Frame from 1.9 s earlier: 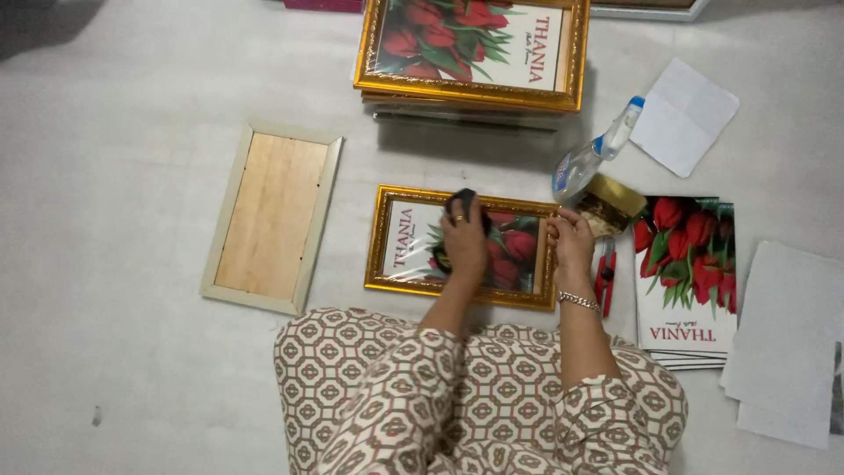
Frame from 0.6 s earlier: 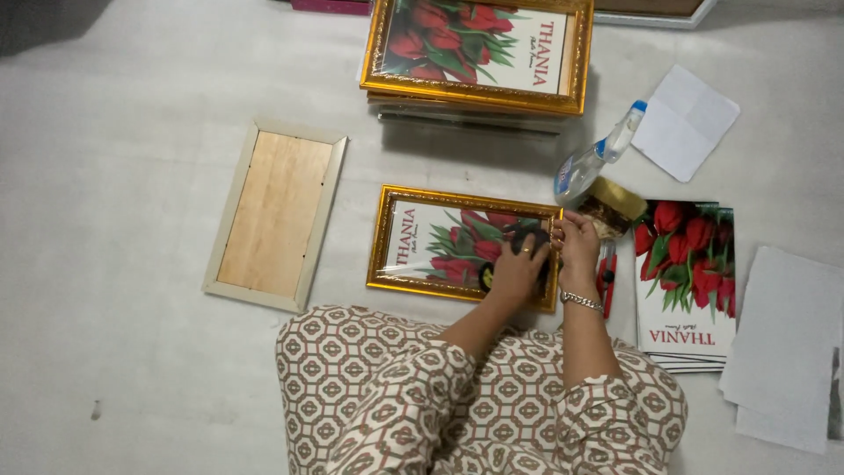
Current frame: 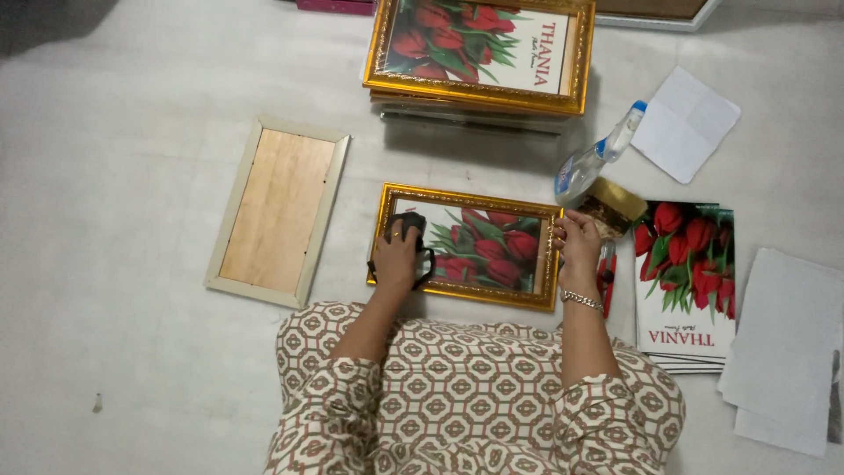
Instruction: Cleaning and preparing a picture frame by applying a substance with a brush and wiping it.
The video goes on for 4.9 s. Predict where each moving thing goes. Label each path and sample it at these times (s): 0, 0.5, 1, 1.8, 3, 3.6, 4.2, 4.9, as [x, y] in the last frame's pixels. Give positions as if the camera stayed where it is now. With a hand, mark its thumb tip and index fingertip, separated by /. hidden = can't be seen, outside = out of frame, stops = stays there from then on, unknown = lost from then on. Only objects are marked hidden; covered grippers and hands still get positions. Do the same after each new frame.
black wiping cloth: [404, 243] [519, 270] [396, 255] [461, 278] [520, 236] [480, 236] [452, 265] [426, 276]
left hand: [407, 247]/[415, 233] [534, 270]/[546, 261] [393, 253]/[401, 232] [475, 296]/[492, 271] [533, 241]/[545, 223] [491, 234]/[502, 223] [461, 281]/[483, 253] [434, 283]/[453, 261]

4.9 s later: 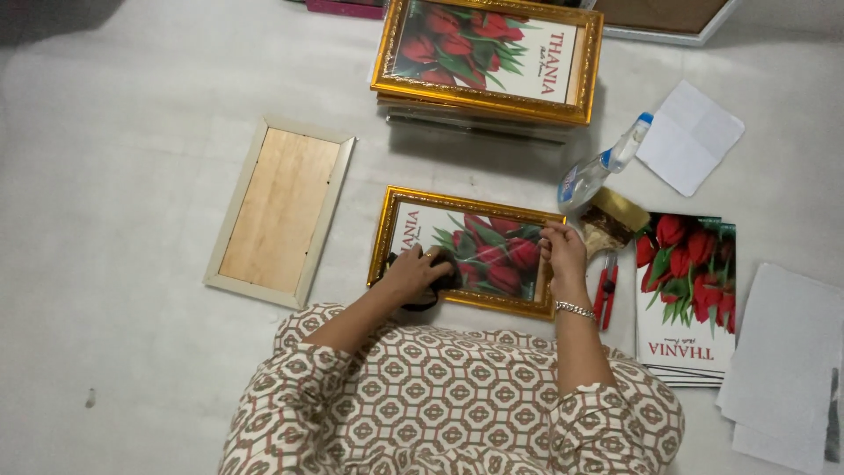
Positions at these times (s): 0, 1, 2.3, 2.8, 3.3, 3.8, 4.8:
black wiping cloth: [422, 278] [405, 235] [402, 210] [531, 231] [523, 304] [412, 290] [389, 270]
left hand: [430, 285]/[449, 264] [417, 223]/[427, 211] [409, 203]/[412, 185] [545, 233]/[554, 214] [531, 305]/[555, 300] [416, 293]/[435, 291] [384, 270]/[388, 243]
right hand: [547, 233]/[551, 224] [547, 232]/[546, 225] [542, 232]/[540, 225] [564, 227]/[561, 221] [566, 231]/[564, 224] [567, 229]/[566, 221] [559, 229]/[556, 222]

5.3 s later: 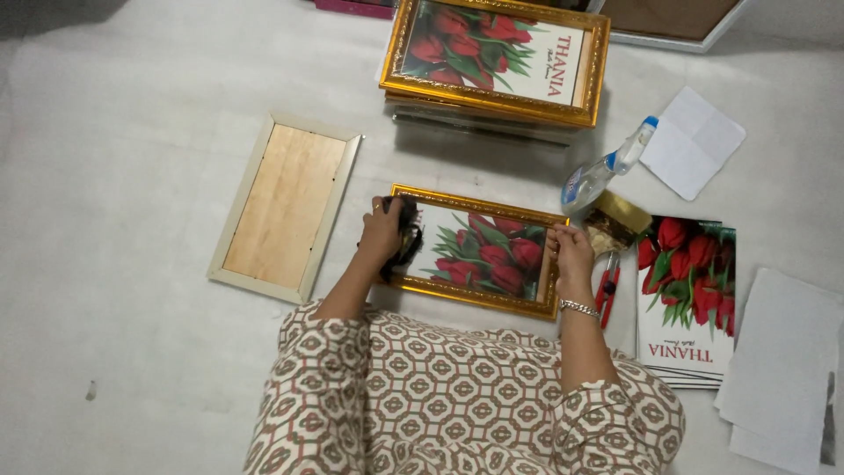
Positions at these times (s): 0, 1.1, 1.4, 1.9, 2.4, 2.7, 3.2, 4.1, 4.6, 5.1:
gold picture frame with tulip print: [473, 252] [487, 250] [487, 255] [505, 246] [505, 240] [494, 269] [479, 202] [493, 58] [510, 54] [510, 54]
black wiping cloth: [398, 234] [362, 245] [362, 245] [362, 245] [362, 245] [362, 245] [362, 245] [362, 245] [359, 230] [376, 256]
cream picture frame with wooden back: [286, 208] [286, 208] [286, 208] [286, 208] [286, 208] [286, 208] [286, 208] [286, 208] [286, 208] [271, 176]
left hand: [400, 233]/[400, 207] [422, 247]/[394, 222] [423, 242]/[392, 219] [411, 221]/[402, 213] [402, 232]/[392, 203] [374, 234]/[384, 240] [368, 217]/[365, 201] [404, 75]/[391, 55] [376, 227]/[362, 205] [300, 264]/[273, 262]
right hand: [560, 233]/[557, 226] [554, 254]/[578, 249] [568, 260]/[587, 257] [605, 243]/[605, 242] [652, 238]/[616, 229] [606, 281]/[601, 285] [613, 244]/[609, 226] [598, 108]/[593, 95] [437, 192]/[432, 186] [390, 159]/[390, 140]

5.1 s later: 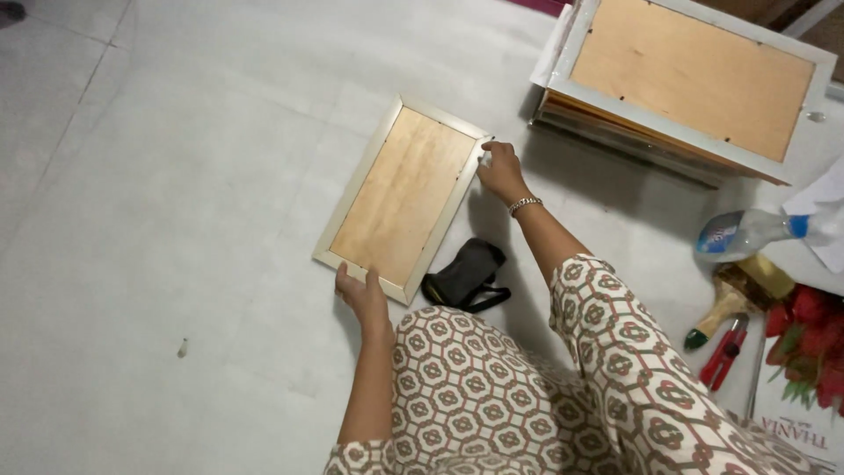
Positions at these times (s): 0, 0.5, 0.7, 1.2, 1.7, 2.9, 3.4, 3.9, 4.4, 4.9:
cream picture frame with wooden back: [402, 199] [395, 205] [387, 205] [536, 253] [614, 281] [588, 267] stops
wide paintbrush with wooden handle: [738, 297] [738, 297] [738, 297] [738, 297] [738, 297] [738, 297] [776, 287] [762, 301] [760, 330] [748, 316]
left hand: [375, 273]/[345, 263] [363, 273]/[327, 283] [330, 270]/[310, 268] [441, 241]/[422, 223] [517, 247]/[510, 229] [501, 298]/[483, 226] [502, 297]/[479, 232] [486, 230]/[444, 212] stops
right hand: [480, 169]/[483, 148] [475, 163]/[486, 134] [483, 155]/[485, 137] [634, 300]/[650, 292] [684, 330]/[713, 342] [669, 308]/[675, 300] [722, 301]/[725, 290] [727, 293]/[740, 284] [719, 308]/[723, 316] [716, 298]/[714, 305]

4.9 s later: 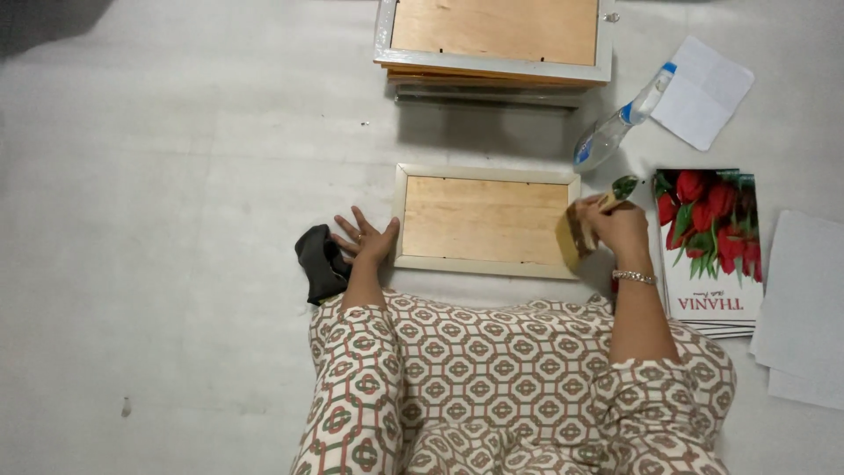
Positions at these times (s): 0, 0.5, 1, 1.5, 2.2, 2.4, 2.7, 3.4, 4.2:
wide paintbrush with wooden handle: [591, 218] [594, 202] [579, 254] [437, 249] [424, 165] [415, 205] [398, 171] [576, 217] [519, 193]
left hand: [396, 216]/[351, 209] [395, 217]/[351, 210] [397, 222]/[352, 210] [387, 212]/[352, 211] stops
right hand: [585, 214]/[589, 222] [585, 195]/[596, 203] [575, 259]/[579, 247] [442, 251]/[440, 237] [431, 155]/[435, 152] [421, 190]/[430, 192] [413, 176]/[409, 161] [583, 222]/[581, 201] [519, 195]/[519, 182]

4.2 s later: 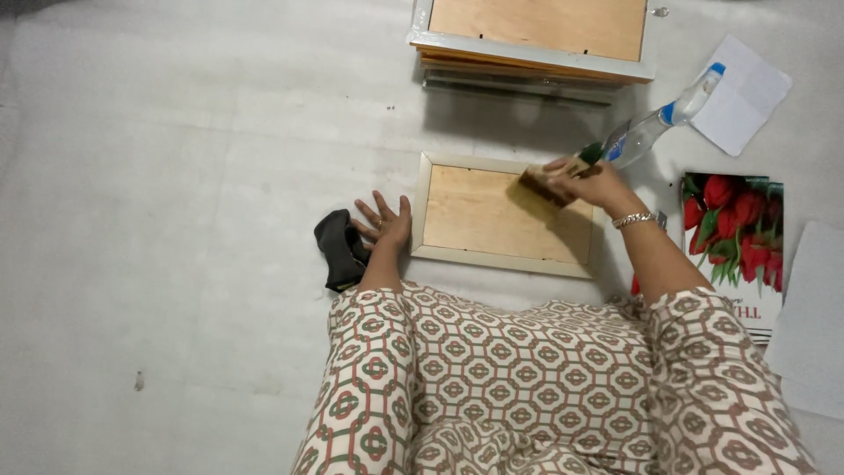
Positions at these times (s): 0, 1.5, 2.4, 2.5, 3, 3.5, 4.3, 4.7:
wide paintbrush with wooden handle: [555, 181] [461, 165] [530, 171] [584, 181] [447, 192] [619, 212] [639, 224] [669, 180]
right hand: [547, 186]/[547, 173] [455, 164]/[454, 151] [515, 173]/[525, 176] [577, 186]/[585, 191] [435, 195]/[442, 192] [604, 209]/[613, 217] [626, 230]/[630, 218] [665, 198]/[663, 173]

